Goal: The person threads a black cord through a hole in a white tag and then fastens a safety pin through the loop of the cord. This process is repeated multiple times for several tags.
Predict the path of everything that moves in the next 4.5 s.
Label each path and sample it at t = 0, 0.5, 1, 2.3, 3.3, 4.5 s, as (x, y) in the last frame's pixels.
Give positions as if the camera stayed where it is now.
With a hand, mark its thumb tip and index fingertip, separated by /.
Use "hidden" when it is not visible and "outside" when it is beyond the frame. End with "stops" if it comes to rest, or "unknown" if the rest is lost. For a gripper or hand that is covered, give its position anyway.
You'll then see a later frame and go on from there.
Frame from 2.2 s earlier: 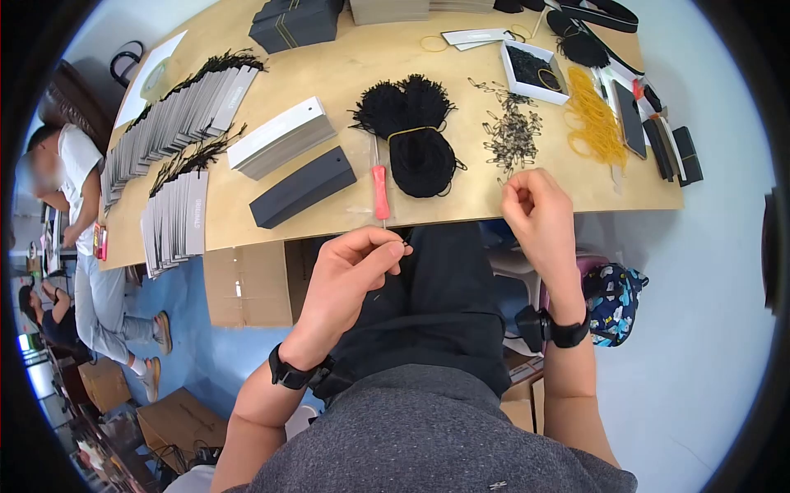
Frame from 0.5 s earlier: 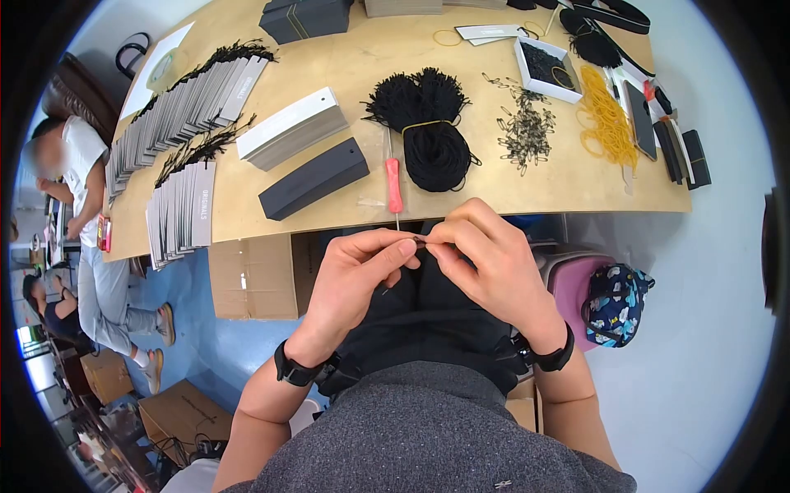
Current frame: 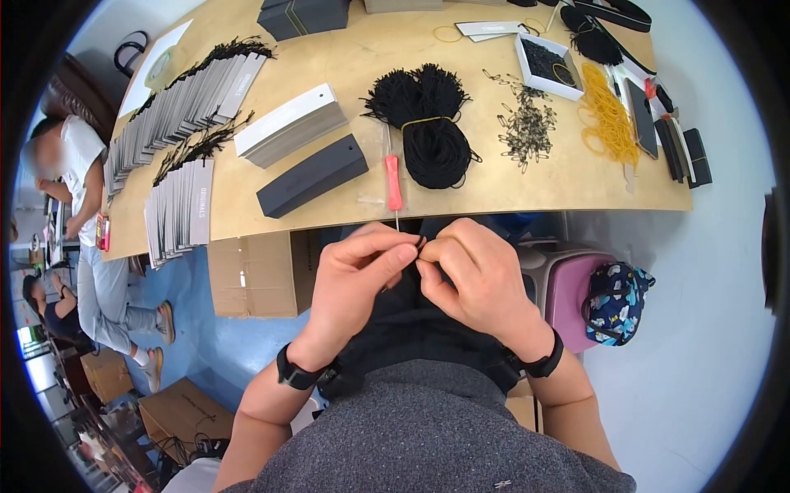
black cord: (418, 249) (424, 255) (421, 266) (417, 252) (415, 274) (415, 296)
left hand: (402, 245)/(411, 232) (414, 253)/(421, 247) (410, 258)/(423, 261) (409, 257)/(414, 251) (399, 274)/(407, 264) (325, 170)/(318, 144)
right hand: (427, 260)/(437, 256) (429, 263)/(437, 252) (438, 264)/(433, 248) (428, 259)/(436, 252) (409, 294)/(393, 235) (419, 301)/(423, 299)

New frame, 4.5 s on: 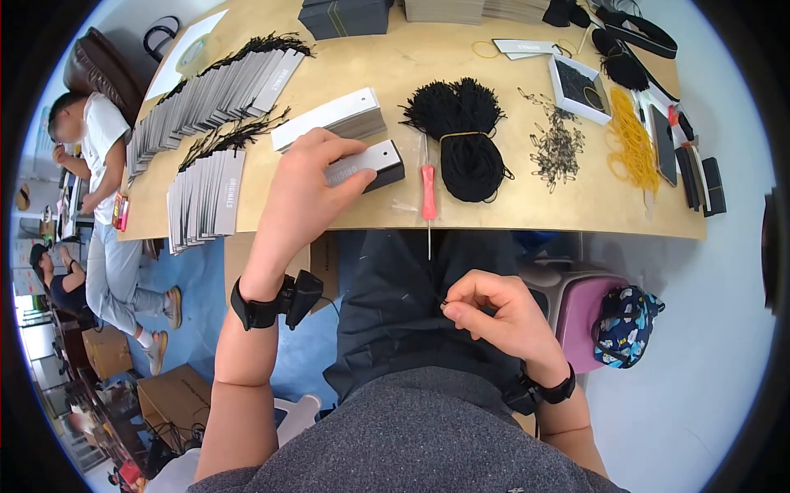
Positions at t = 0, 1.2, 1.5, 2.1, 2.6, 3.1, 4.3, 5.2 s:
black cord: (443, 304) (434, 264) (430, 277) (426, 295) (435, 290) (426, 299) (239, 133) hidden
white paper tag: (359, 164) (410, 256) (409, 252) (403, 294) (402, 295) (401, 288) (232, 179) (235, 188)
left hand: (364, 173)/(359, 147) (421, 266)/(425, 246) (421, 260)/(426, 241) (413, 303)/(426, 286) (408, 303)/(422, 290) (412, 298)/(425, 280) (217, 180)/(214, 146) (446, 222)/(466, 227)
right hand: (446, 309)/(449, 307) (454, 276)/(459, 276) (451, 293)/(455, 292) (441, 301)/(436, 292) (462, 271)/(451, 291) (427, 305)/(428, 293) (475, 233)/(476, 219) (434, 334)/(429, 322)

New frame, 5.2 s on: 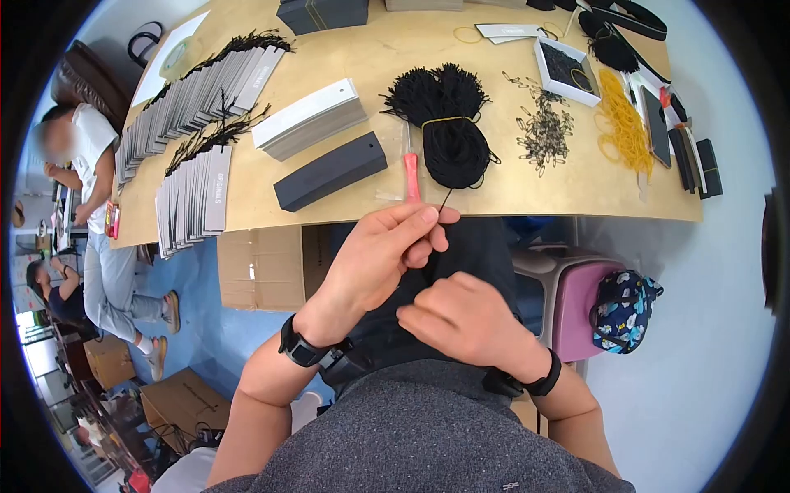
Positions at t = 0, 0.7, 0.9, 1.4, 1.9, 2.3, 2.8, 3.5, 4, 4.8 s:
black cord: (436, 228) (434, 269) (425, 274) (426, 257) (427, 253) (426, 234) (424, 236) (425, 243) (425, 246) (431, 246)
small safety pin: hidden hidden hidden hidden hidden (539, 168) (442, 239) (429, 241) (427, 241) hidden
left hand: (430, 211)/(452, 215) (412, 267)/(433, 279) (392, 235)/(419, 238) (421, 256)/(445, 260) (421, 252)/(425, 253) (416, 235)/(426, 225) (412, 234)/(416, 212) (411, 239)/(425, 228) (408, 243)/(428, 240) (413, 253)/(423, 237)
right hand: (424, 326)/(417, 314) (456, 238)/(442, 235) (447, 348)/(443, 326) (436, 266)/(442, 246) (532, 193)/(536, 187) (547, 177)/(552, 177) (458, 229)/(450, 250) (435, 242)/(426, 255) (444, 259)/(437, 241) (456, 256)/(459, 240)

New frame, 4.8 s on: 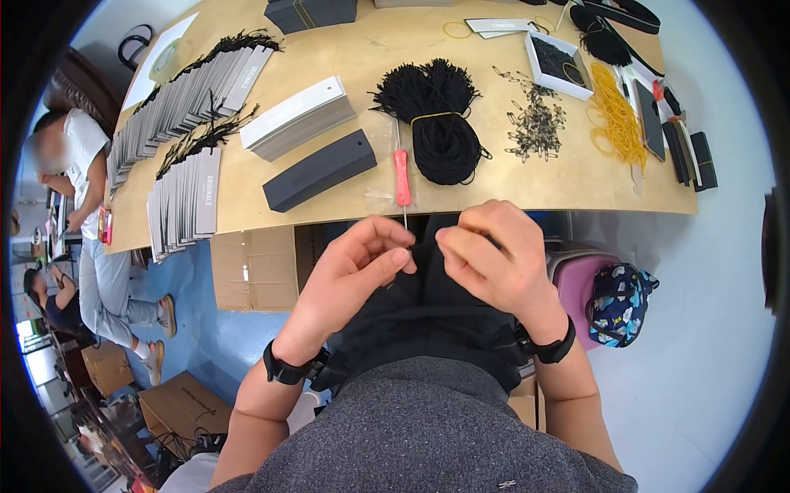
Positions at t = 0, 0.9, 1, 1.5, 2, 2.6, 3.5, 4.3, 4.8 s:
black cord: (422, 244) (421, 262) (420, 262) (411, 256) (413, 254) (433, 262) (471, 264) (436, 248) (434, 245)
small safety pin: hidden hidden hidden hidden hidden (446, 257) hidden hidden (449, 241)
left hand: (404, 251)/(414, 235) (412, 262)/(419, 258) (409, 257)/(415, 258) (408, 264)/(413, 266) (406, 256)/(408, 254) (409, 265)/(430, 258) (437, 276)/(444, 253) (425, 249)/(426, 244) (419, 251)/(423, 248)
right hand: (448, 253)/(450, 237) (430, 281)/(434, 262) (427, 280)/(428, 260) (430, 276)/(427, 255) (426, 265)/(429, 250) (455, 264)/(463, 255) (477, 268)/(480, 264) (450, 252)/(451, 240) (456, 251)/(463, 241)

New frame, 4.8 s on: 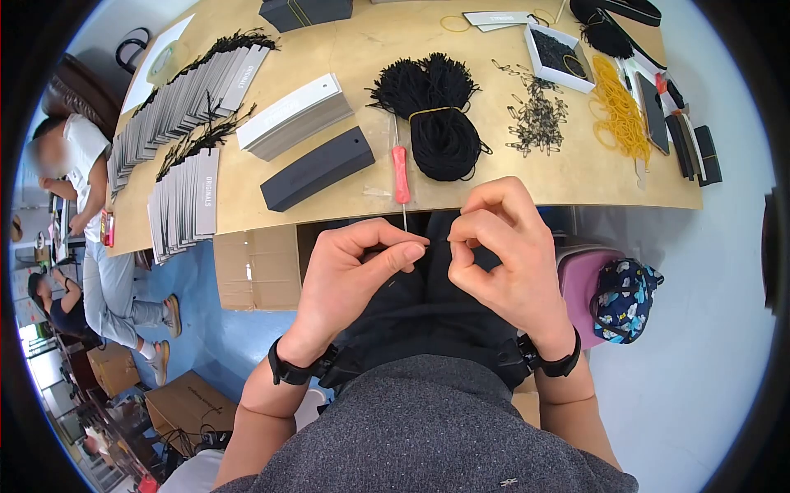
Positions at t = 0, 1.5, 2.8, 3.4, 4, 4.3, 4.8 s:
black cord: (433, 243) (454, 251) (453, 265) (415, 238) (410, 277) (405, 278) (411, 281)
white paper tag: hidden (292, 102) (382, 250) (389, 236) (383, 272) (380, 280) (382, 285)
left hand: (418, 249)/(422, 246) (297, 105)/(289, 79) (382, 269)/(385, 234) (397, 247)/(397, 223) (395, 280)/(402, 265) (385, 288)/(399, 273) (389, 292)/(405, 277)
right hand: (456, 249)/(462, 239) (466, 258)/(466, 243) (466, 270)/(467, 259) (433, 245)/(434, 234) (422, 288)/(418, 281) (441, 254)/(428, 242) (426, 260)/(426, 277)

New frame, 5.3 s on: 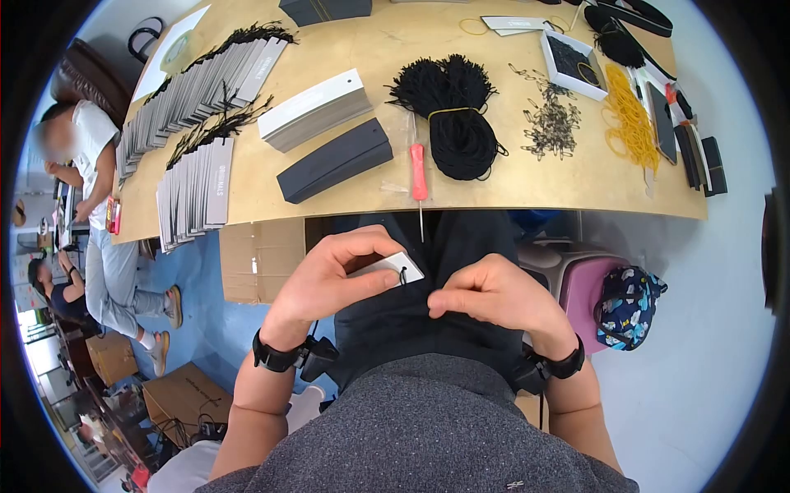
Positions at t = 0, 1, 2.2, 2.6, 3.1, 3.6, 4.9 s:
black cord: (410, 287) (296, 126) (233, 120) hidden hidden hidden hidden
white paper tag: (386, 270) (250, 184) (221, 178) stops
black cord: hidden hidden (451, 153) (455, 191) (440, 211) (429, 234) (442, 234)
left hand: (395, 280)/(407, 265) (240, 189)/(239, 126) (407, 207)/(427, 187) (427, 189)/(444, 185) (428, 206)/(447, 216) (406, 228)/(426, 240) (433, 235)/(438, 231)
right hand: (432, 300)/(439, 314) (484, 249)/(447, 235) (461, 159)/(463, 152) (451, 212)/(462, 206) (442, 270)/(452, 260) (474, 224)/(463, 219) (546, 161)/(550, 157)

